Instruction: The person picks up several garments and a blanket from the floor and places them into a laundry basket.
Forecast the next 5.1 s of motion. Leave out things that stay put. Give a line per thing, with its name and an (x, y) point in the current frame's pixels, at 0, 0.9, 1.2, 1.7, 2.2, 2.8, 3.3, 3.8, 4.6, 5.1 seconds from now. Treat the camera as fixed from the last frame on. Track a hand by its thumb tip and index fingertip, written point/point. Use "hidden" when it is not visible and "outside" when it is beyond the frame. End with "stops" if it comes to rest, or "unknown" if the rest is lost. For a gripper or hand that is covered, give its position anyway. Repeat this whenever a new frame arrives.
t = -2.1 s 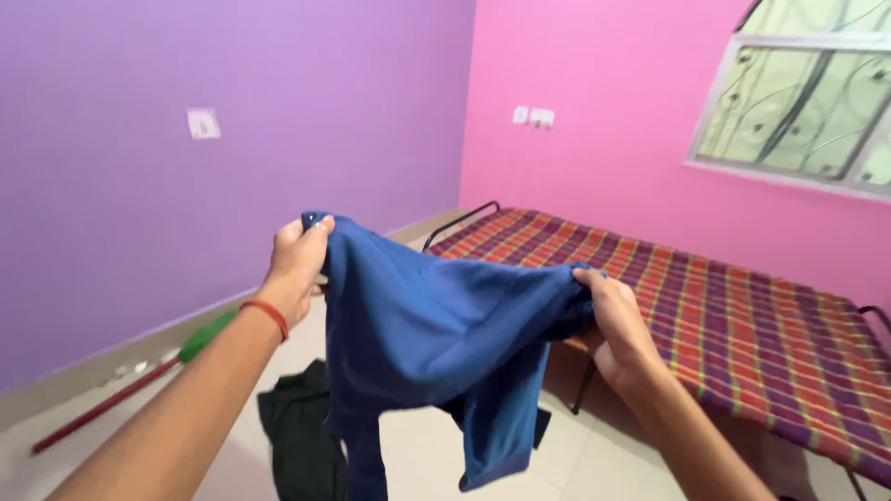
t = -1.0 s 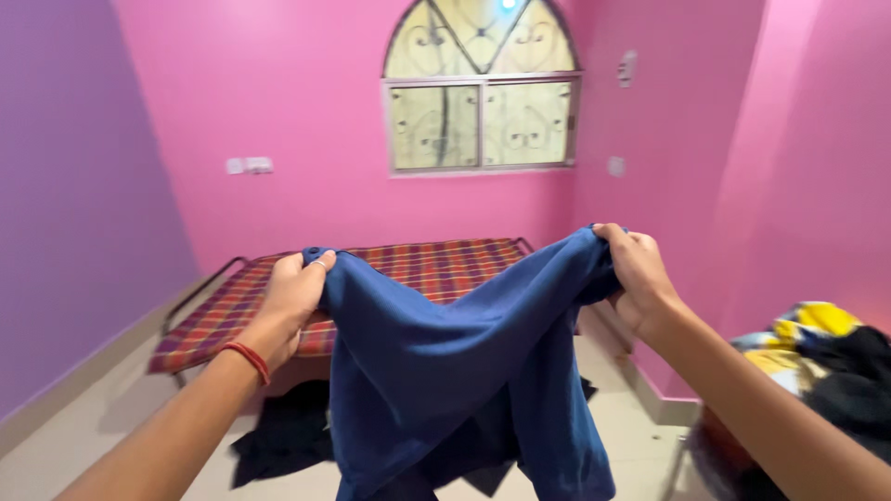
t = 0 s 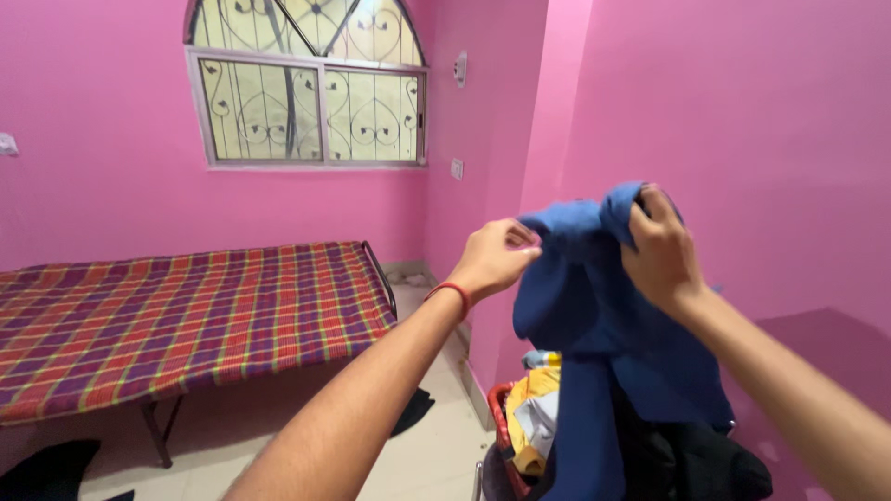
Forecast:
blue shirt: (613, 320) (611, 411) (611, 411) hidden hidden hidden hidden hidden hidden hidden
left hand: (539, 249)/(532, 238) (233, 345)/(238, 349) outside unknown
right hand: (631, 241)/(628, 211) (548, 364)/(540, 372) (415, 406)/(419, 429) (154, 475)/(144, 497) outside outside outside outside outside outside

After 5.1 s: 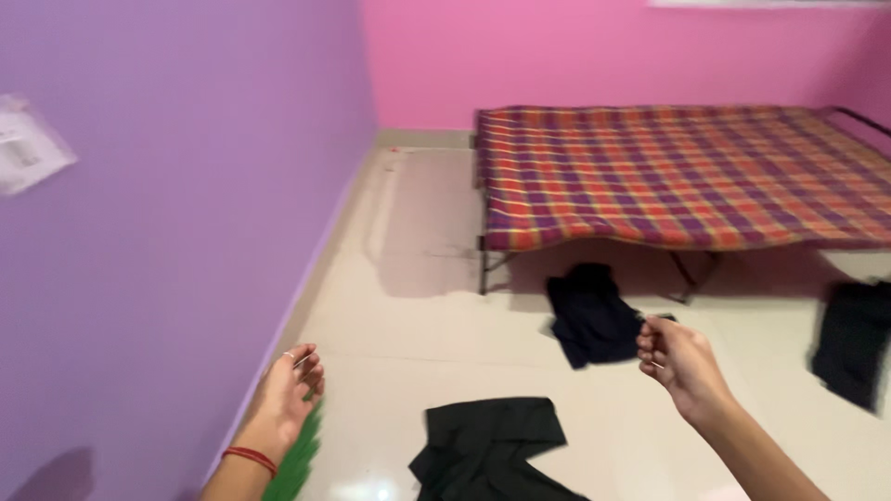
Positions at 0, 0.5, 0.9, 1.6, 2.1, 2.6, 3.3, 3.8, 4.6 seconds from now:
dark green trousers: (487, 452) (487, 452) (487, 452) (487, 452) (487, 452) (532, 407) (535, 332) (562, 268) (740, 220)
left hand: (304, 348)/(313, 350) (405, 323)/(415, 326) (467, 331)/(463, 331) (494, 395)/(475, 375) (510, 446)/(480, 416) (500, 467)/(489, 443) (497, 392)/(497, 372) (540, 324)/(540, 313) (660, 211)/(661, 196)
right hand: (654, 319)/(652, 333) (692, 393)/(687, 408) (664, 429)/(681, 421) (580, 430)/(580, 395) (543, 445)/(543, 414) (566, 446)/(566, 436) (570, 379)/(576, 370) (630, 326)/(633, 324) (805, 215)/(807, 215)

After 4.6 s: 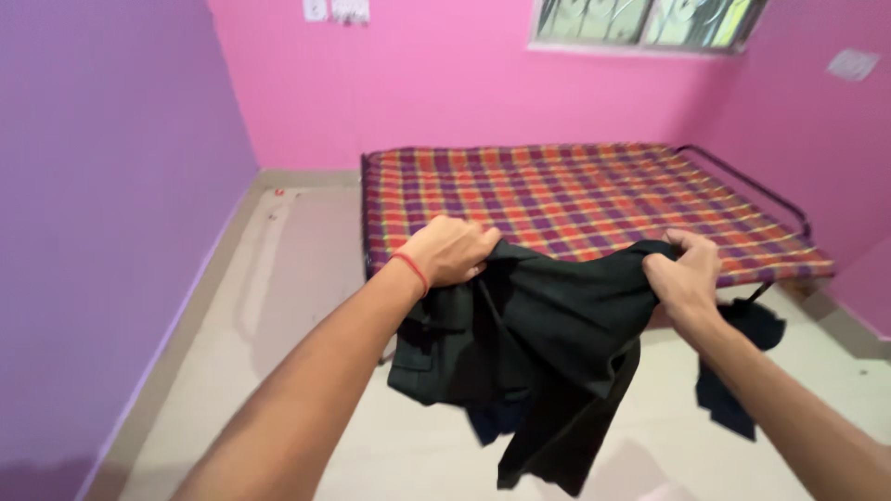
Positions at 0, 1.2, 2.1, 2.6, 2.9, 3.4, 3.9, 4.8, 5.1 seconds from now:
dark green trousers: (536, 341) outside outside outside outside outside outside outside outside
left hand: (479, 267)/(479, 243) outside outside outside outside outside outside outside outside
right hand: (657, 262)/(659, 262) outside outside outside outside outside outside outside outside

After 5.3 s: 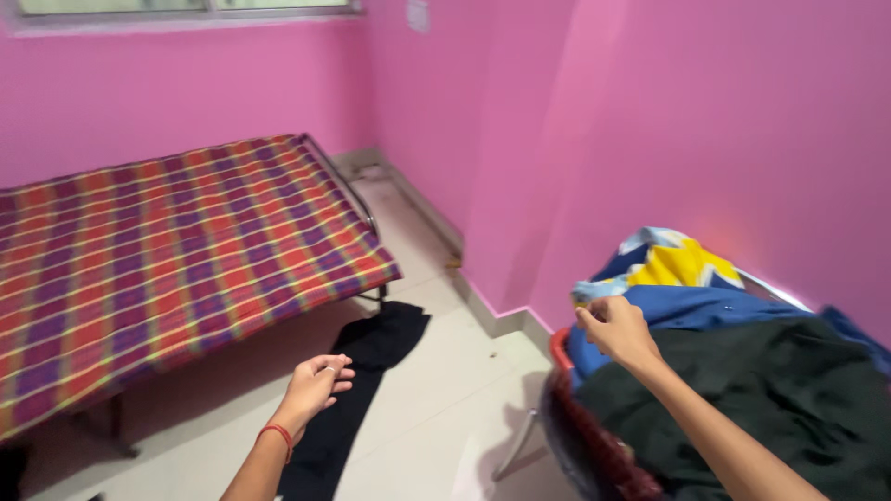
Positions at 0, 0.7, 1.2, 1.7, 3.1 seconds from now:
black trousers: (355, 383) (355, 383) (355, 383) (355, 383) (364, 333)
left hand: (341, 358)/(350, 364) (212, 421)/(226, 425) (281, 406)/(288, 413) (307, 418)/(301, 425) (342, 356)/(346, 354)
right hand: (580, 311)/(586, 325) (406, 332)/(405, 344) (386, 357)/(387, 363) (375, 379)/(378, 382) (374, 323)/(375, 313)

